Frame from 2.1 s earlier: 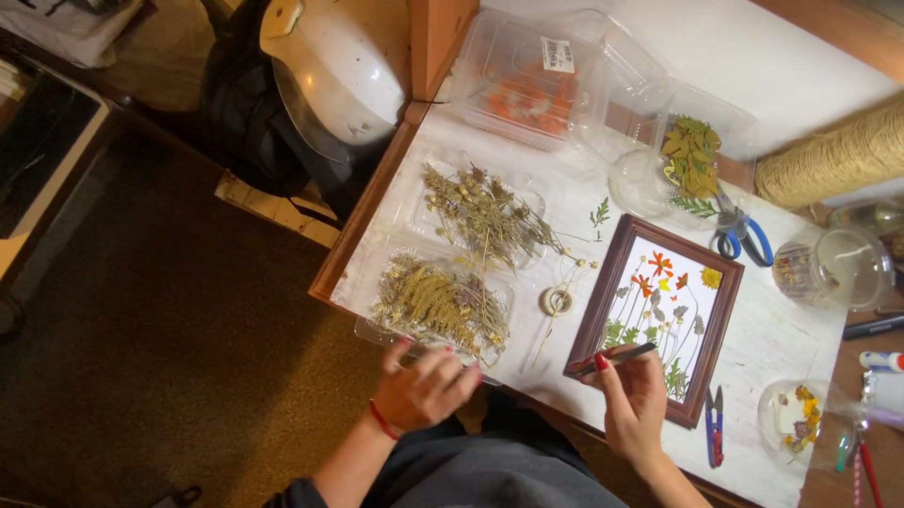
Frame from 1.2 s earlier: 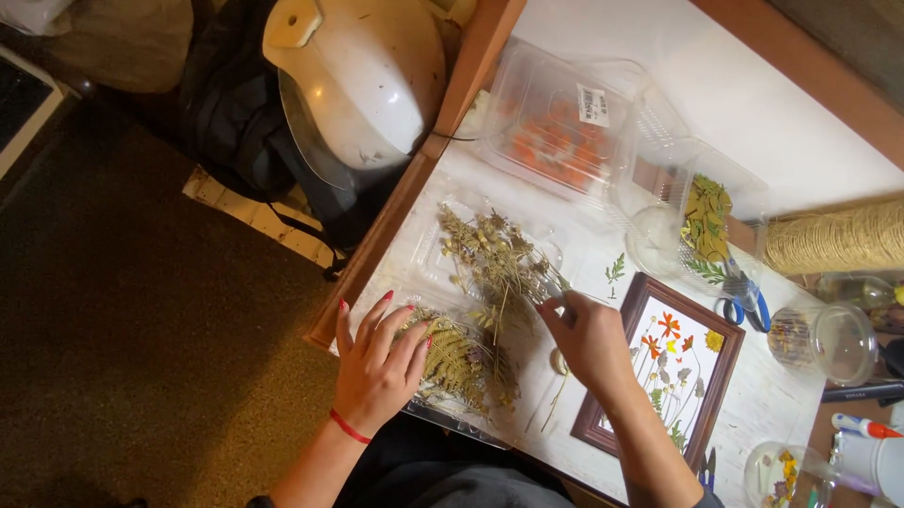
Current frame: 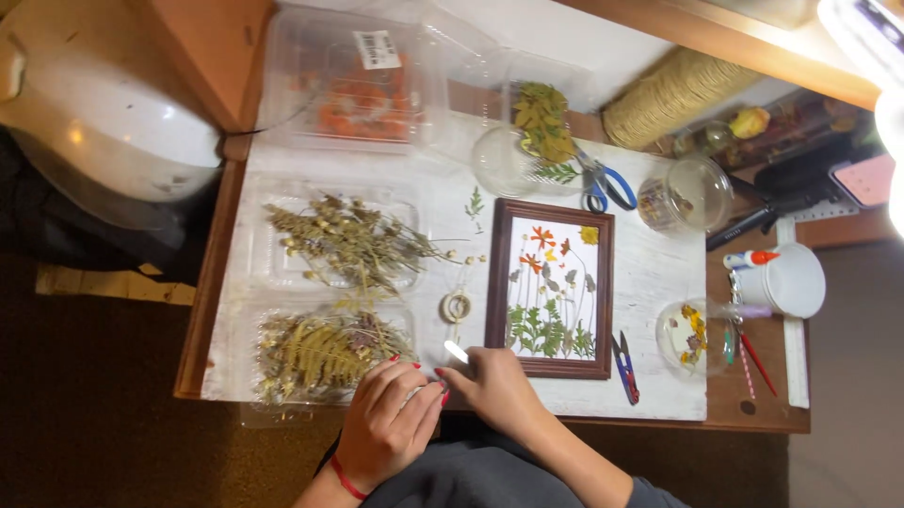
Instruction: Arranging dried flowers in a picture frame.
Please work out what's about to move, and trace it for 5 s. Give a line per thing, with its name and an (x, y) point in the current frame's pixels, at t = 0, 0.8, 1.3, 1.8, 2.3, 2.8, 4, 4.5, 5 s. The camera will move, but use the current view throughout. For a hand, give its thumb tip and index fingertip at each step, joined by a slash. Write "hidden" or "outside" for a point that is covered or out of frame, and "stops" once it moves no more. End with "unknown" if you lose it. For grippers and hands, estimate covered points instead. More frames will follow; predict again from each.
metal tweezers: (459, 354) (525, 331) (527, 347) (520, 358) (529, 355) (540, 362) (533, 358) (623, 267) (632, 224)
long dried stem with round pale buds: (441, 381) (500, 385) (504, 353) (524, 317) (524, 292) (522, 291) (493, 324) (471, 322) (468, 322)
left hand: (438, 398)/(438, 385) (490, 402)/(487, 393) (482, 382)/(484, 370) (509, 328)/(516, 323) (506, 306)/(506, 299) (498, 306)/(495, 296) (475, 366)/(470, 348) (461, 368)/(457, 347) (465, 368)/(458, 358)
right hand: (443, 370)/(474, 379) (513, 338)/(522, 351) (516, 353)/(521, 366) (511, 368)/(527, 384) (515, 364)/(515, 377) (526, 371)/(527, 382) (520, 363)/(522, 381) (635, 252)/(603, 262) (646, 212)/(623, 219)

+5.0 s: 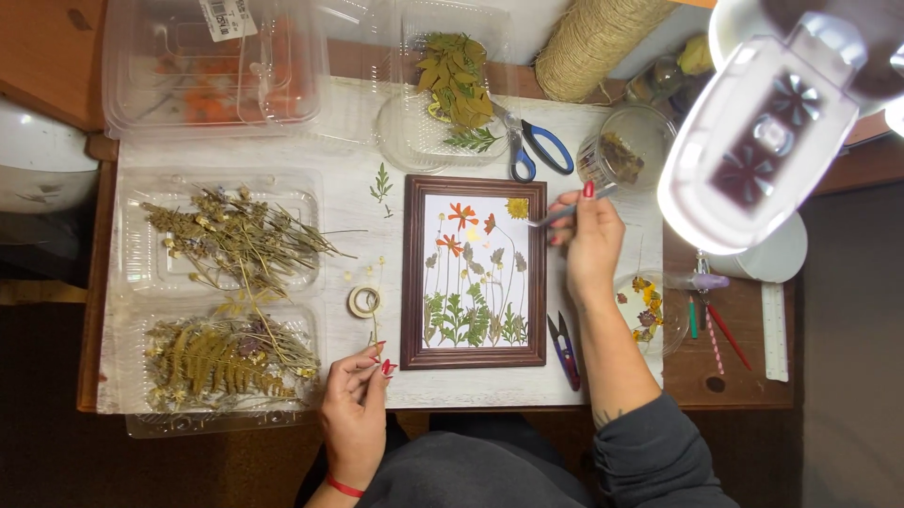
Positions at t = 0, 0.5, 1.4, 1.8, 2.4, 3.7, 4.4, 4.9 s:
metal tweezers: (572, 207) (578, 218) (564, 216) (547, 193) (561, 209) (563, 275) (589, 325) (540, 311)
long dried stem with round pale buds: (374, 325) (382, 309) (396, 313) (400, 312) (400, 311) (416, 301) (515, 277) (507, 278)
left hand: (381, 372)/(374, 361) (376, 361)/(372, 347) (381, 379)/(364, 359) (384, 383)/(368, 362) (388, 383)/(372, 360) (389, 372)/(373, 365) (510, 331)/(495, 325) (494, 335)/(477, 334)
right hand: (586, 193)/(563, 202) (593, 202)/(569, 211) (576, 197)/(559, 208) (545, 184)/(539, 189) (564, 192)/(555, 206) (567, 257)/(556, 268) (581, 326)/(567, 332) (533, 308)/(519, 306)

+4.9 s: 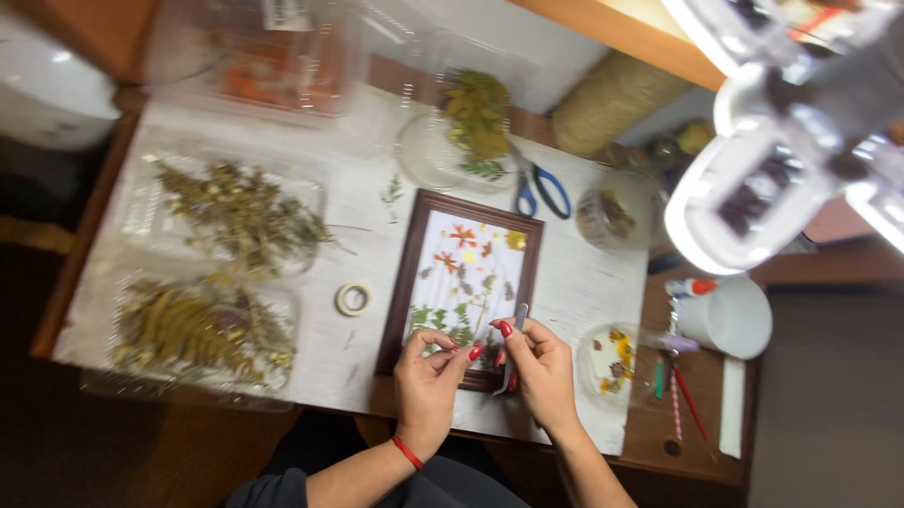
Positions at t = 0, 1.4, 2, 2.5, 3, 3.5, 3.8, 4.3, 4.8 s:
metal tweezers: (516, 336) hidden (180, 348) (218, 243) (252, 250) (471, 316) (518, 347) (537, 361) (524, 375)
long dried stem with round pale buds: (483, 303) (332, 352) (380, 303) stops
dried sprig with small yellow flowers: hidden hidden hidden (182, 267) (208, 231) (437, 284) (489, 305) (514, 320) (502, 344)
left hand: (468, 352)/(451, 348) (252, 472)/(239, 468) (155, 468)/(141, 464) (125, 404)/(108, 392) (219, 336)/(206, 318) (421, 345)/(415, 332) (463, 364)/(459, 349) (499, 360)/(501, 342) (512, 295)/(516, 297)
right hand: (509, 331)/(496, 328) (252, 345)/(251, 336) (220, 328)/(183, 328) (198, 269)/(207, 266) (224, 267)/(231, 275) (440, 333)/(434, 325) (484, 350)/(478, 350) (507, 368)/(499, 371) (494, 379)/(488, 383)

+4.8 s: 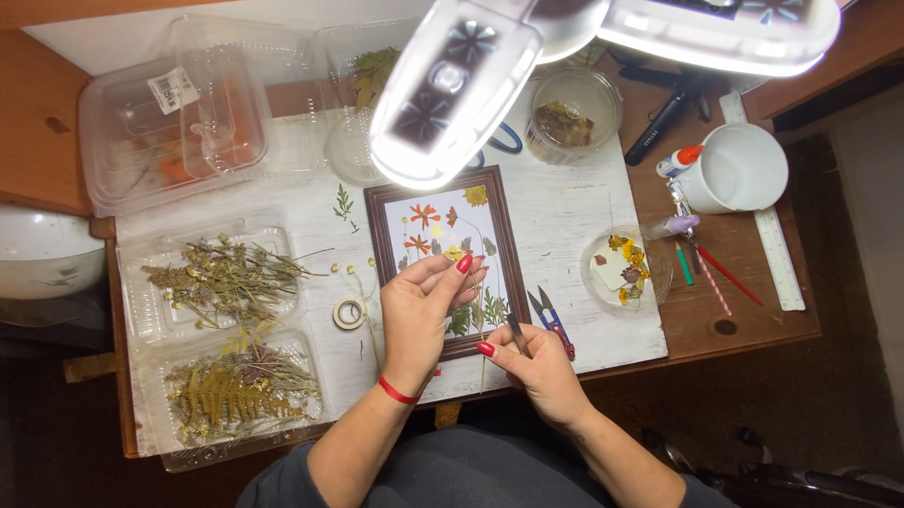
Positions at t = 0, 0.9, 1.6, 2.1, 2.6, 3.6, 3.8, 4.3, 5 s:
metal tweezers: (517, 333) (489, 331) (577, 332) (561, 303) (577, 310) stops
blue and red thread snips: (552, 323) (552, 323) (552, 323) (552, 323) (548, 319) (568, 313) (575, 312) (576, 298) (576, 286)
dried sprig with small yellow flowers: (477, 313) (453, 302) (470, 303) (472, 301) (475, 298) (545, 313) (552, 308) (554, 304) (557, 296)
left hand: (458, 266)/(469, 264) (451, 328)/(464, 316) (469, 328)/(478, 322) (473, 327)/(480, 317) (477, 323)/(482, 314) (541, 336)/(543, 333) (548, 329)/(550, 327) (550, 324)/(551, 324) (554, 314)/(552, 317)
right hand: (489, 347)/(487, 353) (468, 346)/(466, 352) (581, 333)/(588, 329) (566, 310)/(569, 307) (547, 327)/(550, 317) (564, 324)/(586, 306) (576, 322)/(595, 305) (581, 304)/(598, 299) (584, 287)/(605, 287)

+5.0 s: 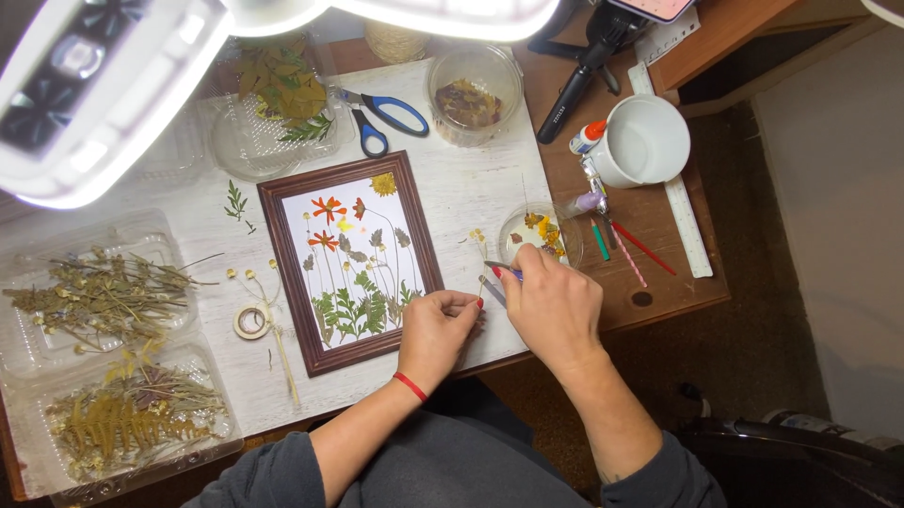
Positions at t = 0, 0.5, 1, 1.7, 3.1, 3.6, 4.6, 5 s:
blue and red thread snips: (506, 270) (513, 260) (477, 308) (469, 280) (453, 275) (445, 277) (457, 264) (445, 191)
dried sprig with small yellow flowers: (482, 282) (484, 276) (437, 252) (429, 244) (407, 253) (404, 252) (405, 246) (408, 240)
left hand: (478, 302)/(479, 304) (482, 294)/(484, 298) (441, 271)/(446, 269) (419, 270)/(423, 264) (380, 296)/(388, 281) (382, 308)/(388, 293) (417, 346)/(418, 321) (421, 351)/(420, 320)
right hand: (503, 273)/(523, 272) (504, 265)/(526, 257) (462, 314)/(470, 308) (451, 290)/(458, 291) (434, 288)/(445, 300) (428, 288)/(443, 302) (436, 275)/(451, 281) (430, 208)/(443, 206)

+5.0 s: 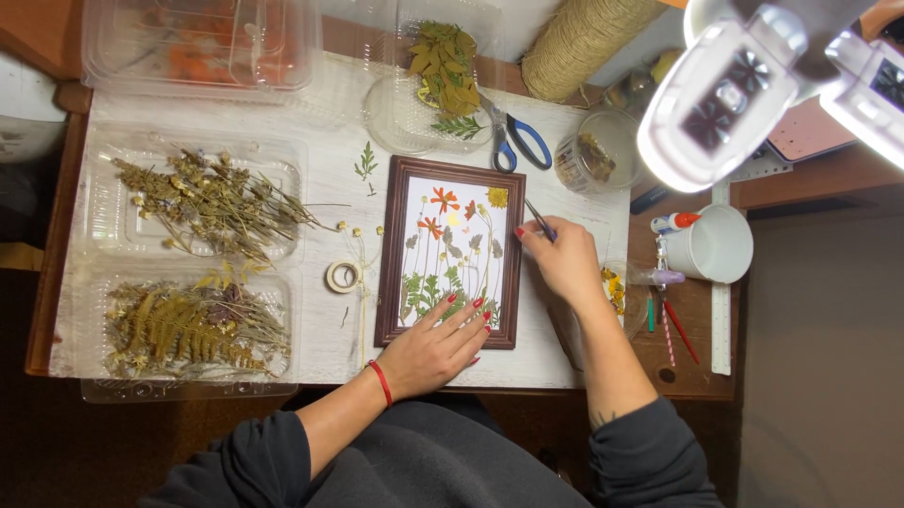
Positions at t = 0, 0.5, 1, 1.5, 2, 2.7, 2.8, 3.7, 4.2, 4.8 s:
blue and red thread snips: (541, 222) (502, 201) (517, 191) (526, 202) (552, 208) (524, 221) (521, 220) (523, 221) stops
left hand: (476, 357)/(483, 328) (475, 361)/(481, 327) (482, 357)/(484, 325) (484, 297)/(480, 279) (485, 284)/(483, 276) (475, 326)/(473, 315) (476, 344)/(478, 330) (474, 357)/(476, 342) stops
right hand: (524, 233)/(529, 233) (490, 216)/(499, 213) (503, 214)/(506, 215) (505, 224)/(503, 227) (523, 236)/(519, 230) (506, 241)/(504, 244) stops

